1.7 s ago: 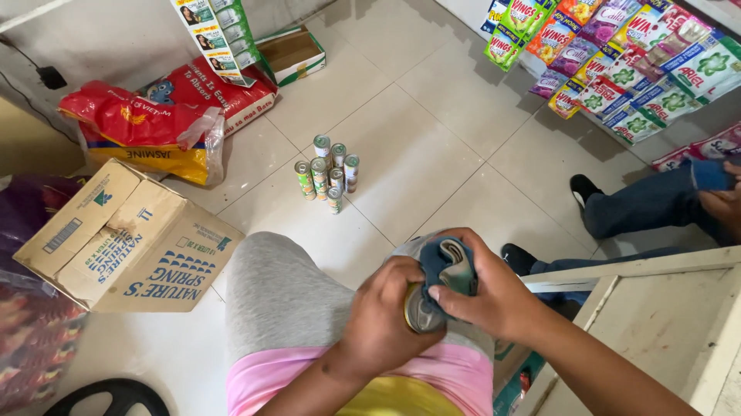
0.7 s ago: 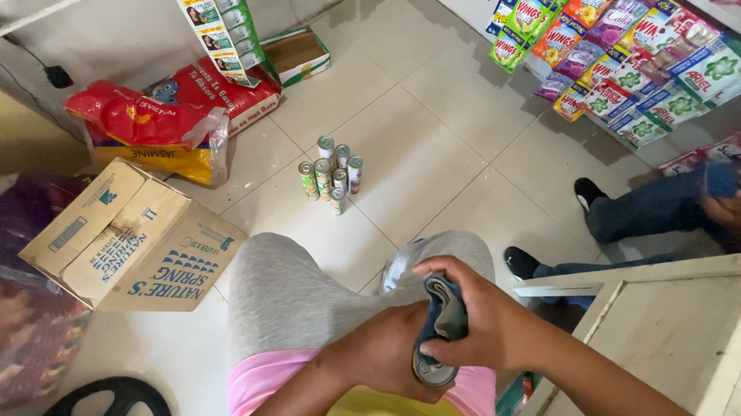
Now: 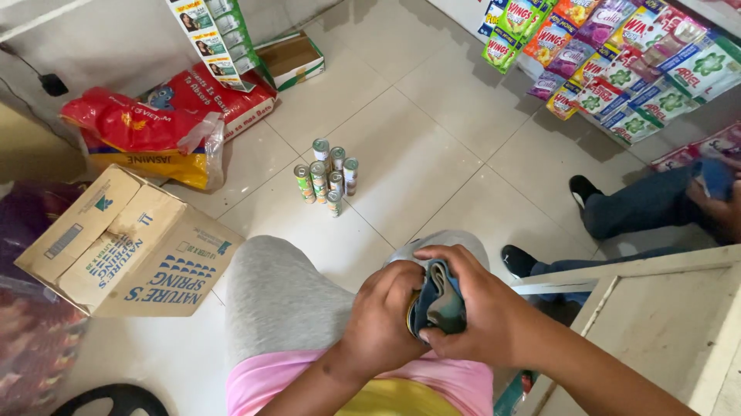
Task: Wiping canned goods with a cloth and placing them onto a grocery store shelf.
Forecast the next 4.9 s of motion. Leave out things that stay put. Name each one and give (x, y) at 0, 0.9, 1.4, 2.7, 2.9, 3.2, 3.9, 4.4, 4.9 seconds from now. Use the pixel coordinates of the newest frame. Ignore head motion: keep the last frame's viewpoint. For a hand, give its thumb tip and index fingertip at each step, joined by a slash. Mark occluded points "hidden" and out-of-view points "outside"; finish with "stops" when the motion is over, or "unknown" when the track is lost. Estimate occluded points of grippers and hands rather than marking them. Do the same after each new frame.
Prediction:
right hand: (430, 339)/(423, 252) (427, 310)/(414, 262) (437, 315)/(416, 265) (432, 316)/(417, 265) (428, 316)/(416, 261) (433, 301)/(415, 259) (437, 316)/(415, 259) (433, 343)/(414, 263) (418, 340)/(412, 265)

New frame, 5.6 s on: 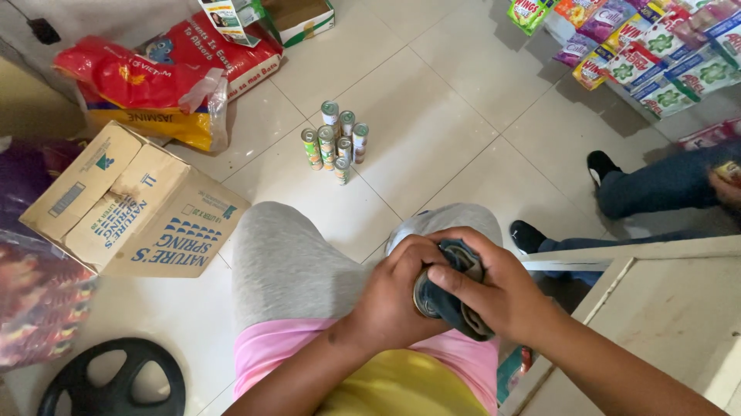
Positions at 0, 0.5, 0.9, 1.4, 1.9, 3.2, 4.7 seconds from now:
green Fresca tuna can: (423, 295) (421, 284) (419, 294) (426, 301) (424, 297) (417, 217) (416, 232)
blue-grey cloth: (457, 289) (456, 286) (453, 287) (452, 290) (455, 286) (499, 261) (440, 282)
left hand: (461, 309)/(440, 260) (456, 307)/(433, 256) (459, 308)/(431, 262) (457, 306)/(434, 268) (460, 308)/(434, 262) (377, 176)/(423, 192) (388, 204)/(421, 214)
right hand: (436, 273)/(431, 245) (446, 286)/(430, 241) (438, 279)/(433, 253) (439, 316)/(432, 248) (444, 294)/(434, 251) (477, 259)/(503, 243) (444, 288)/(434, 271)

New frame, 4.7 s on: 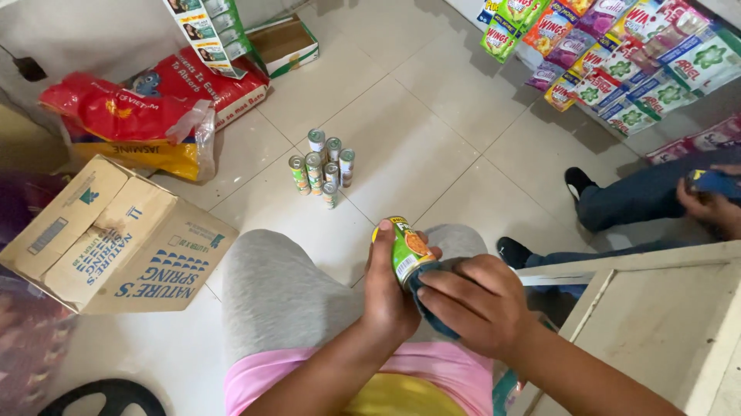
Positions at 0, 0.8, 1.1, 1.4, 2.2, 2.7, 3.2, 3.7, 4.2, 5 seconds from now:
green Fresca tuna can: (406, 251) (391, 245) (401, 212) (393, 142) outside outside outside outside outside outside
blue-grey cloth: (431, 298) (460, 278) (441, 236) (427, 179) outside outside outside outside outside outside
left hand: (378, 225)/(410, 233) (364, 218)/(379, 210) (384, 212)/(382, 182) (388, 147)/(384, 124) outside outside outside outside outside outside
right hand: (435, 304)/(425, 287) (457, 288)/(442, 265) (414, 262)/(422, 212) (413, 173)/(406, 169) outside outside outside outside outside outside

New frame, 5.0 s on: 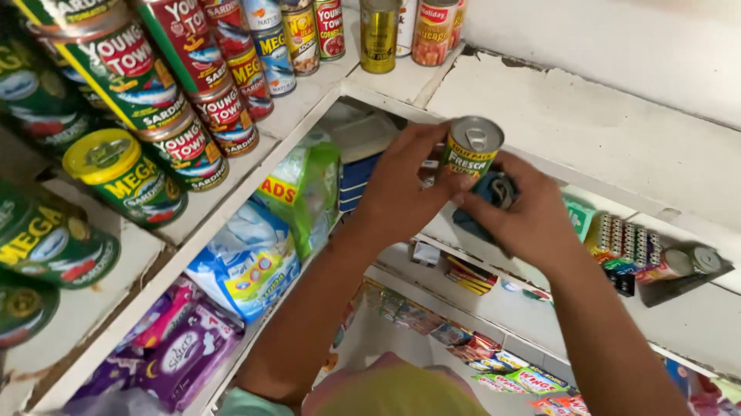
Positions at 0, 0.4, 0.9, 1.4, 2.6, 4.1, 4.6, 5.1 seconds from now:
green Fresca tuna can: (469, 154) (499, 27) (495, 18) (485, 15) (485, 8) hidden hidden hidden
blue-grey cloth: (489, 202) (522, 71) (509, 68) (501, 60) (550, 61) outside outside outside
left hand: (467, 179)/(455, 125) (494, 49)/(482, 6) (480, 71)/(475, 27) (495, 91)/(476, 39) (497, 60)/(494, 35) outside outside outside
right hand: (462, 202)/(477, 158) (495, 66)/(521, 9) (483, 49)/(516, 3) (489, 46)/(514, 27) (525, 47)/(555, 39) outside outside outside

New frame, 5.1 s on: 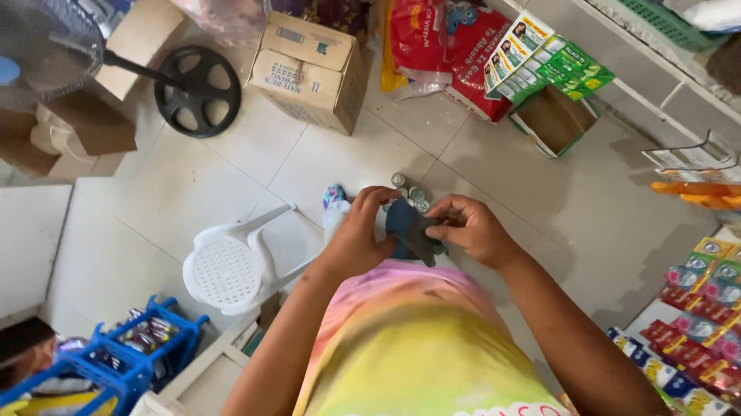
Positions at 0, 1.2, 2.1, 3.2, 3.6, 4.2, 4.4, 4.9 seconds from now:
blue-grey cloth: (411, 231) (390, 234) (378, 228) (288, 298) (217, 307) (196, 329) (217, 317) (218, 326)
green Fresca tuna can: hidden (401, 205) (394, 206) (262, 266) (228, 285) (203, 314) (216, 307) (218, 316)
left hand: (391, 237)/(394, 191) (375, 222)/(375, 214) (385, 211)/(398, 201) (280, 243)/(286, 263) (237, 275)/(258, 278) (217, 292)/(229, 322) (235, 284)/(246, 307) (242, 299)/(246, 329)
right hand: (432, 233)/(430, 218) (385, 238)/(389, 236) (374, 235)/(379, 229) (280, 302)/(300, 299) (206, 305)/(222, 300) (192, 327)/(212, 337) (213, 314)/(236, 318) (211, 321)/(229, 323)

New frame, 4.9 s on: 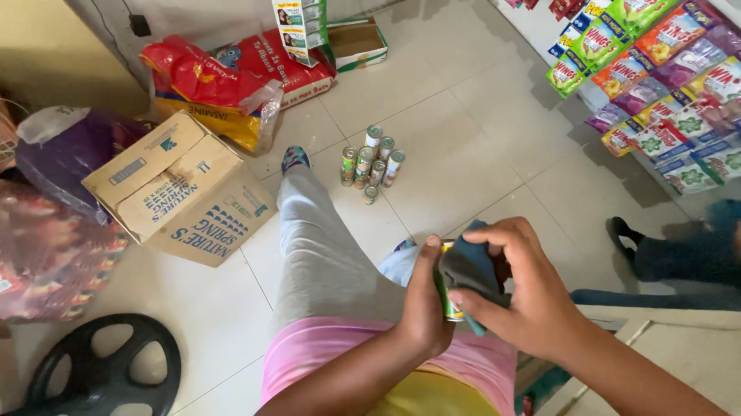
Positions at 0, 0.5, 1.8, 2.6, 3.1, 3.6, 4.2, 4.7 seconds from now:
blue-grey cloth: (470, 272) (522, 293) (498, 271) (500, 281) (501, 285) (508, 286) (521, 294) (534, 297)
green Fresca tuna can: (449, 284) (497, 301) (464, 265) (467, 275) (468, 280) (475, 280) (497, 296) (513, 324)
left hand: (432, 238)/(485, 251) (477, 258)/(508, 263) (475, 253)/(477, 234) (480, 261)/(484, 240) (480, 262)/(484, 243) (485, 263)/(488, 245) (486, 253)/(501, 252) (492, 262)/(515, 273)
right hand: (457, 294)/(472, 236) (510, 302)/(518, 269) (510, 304)/(529, 257) unknown

